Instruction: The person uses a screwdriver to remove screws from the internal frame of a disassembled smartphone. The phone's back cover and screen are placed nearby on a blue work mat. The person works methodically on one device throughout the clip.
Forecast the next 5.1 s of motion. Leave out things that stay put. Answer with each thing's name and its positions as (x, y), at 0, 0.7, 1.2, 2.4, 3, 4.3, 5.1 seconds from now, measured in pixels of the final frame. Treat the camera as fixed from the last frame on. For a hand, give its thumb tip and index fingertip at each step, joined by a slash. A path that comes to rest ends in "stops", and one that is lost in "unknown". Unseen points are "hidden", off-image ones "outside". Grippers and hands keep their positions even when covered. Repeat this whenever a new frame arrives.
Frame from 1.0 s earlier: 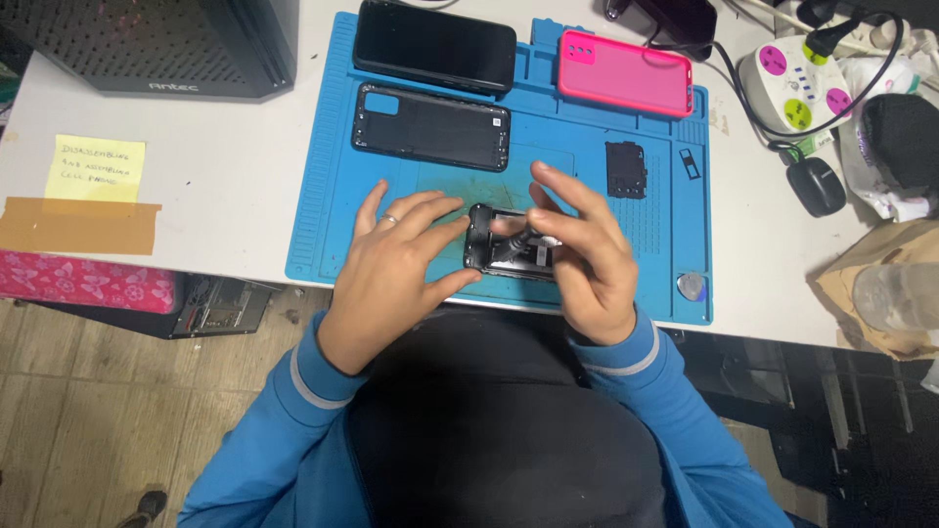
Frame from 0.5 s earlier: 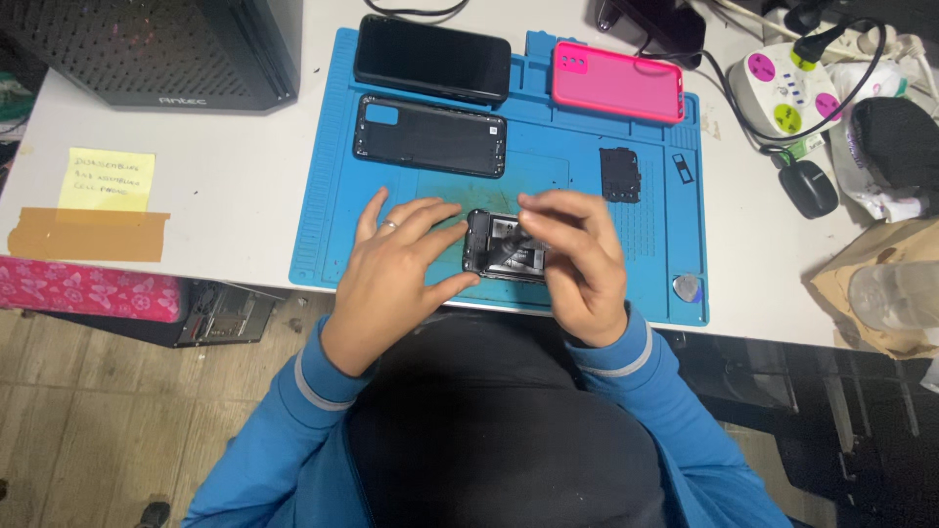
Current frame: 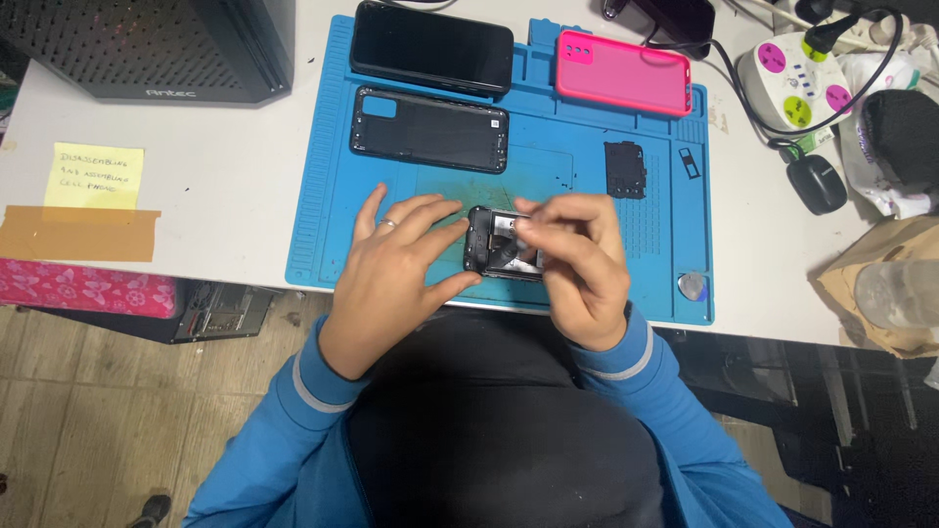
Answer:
dark precision screwdriver with silver cap: (508, 249) (509, 249) (509, 246) (673, 229) (680, 230) (691, 233) (692, 234)
left hand: (477, 280)/(467, 226) (479, 279)/(466, 227) (477, 281)/(467, 228) (491, 278)/(491, 221) (501, 266)/(495, 199) (360, 206)/(381, 182) (411, 201)/(406, 205)
right hand: (550, 242)/(523, 231) (526, 261)/(522, 227) (542, 274)/(518, 226) (673, 232)/(734, 203) (679, 232)/(743, 204) (694, 232)/(755, 206) (692, 233)/(754, 206)

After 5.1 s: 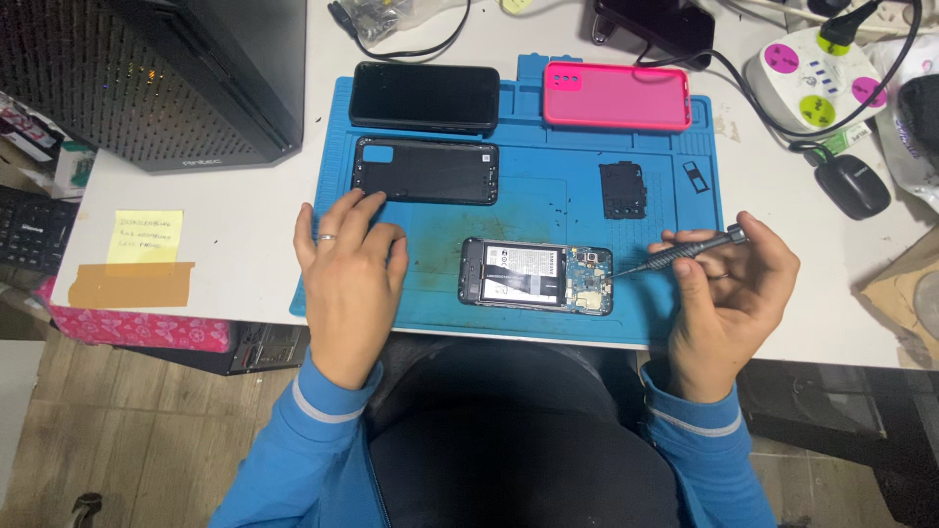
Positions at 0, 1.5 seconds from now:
left hand: (400, 239)/(397, 244) (503, 182)/(504, 183)

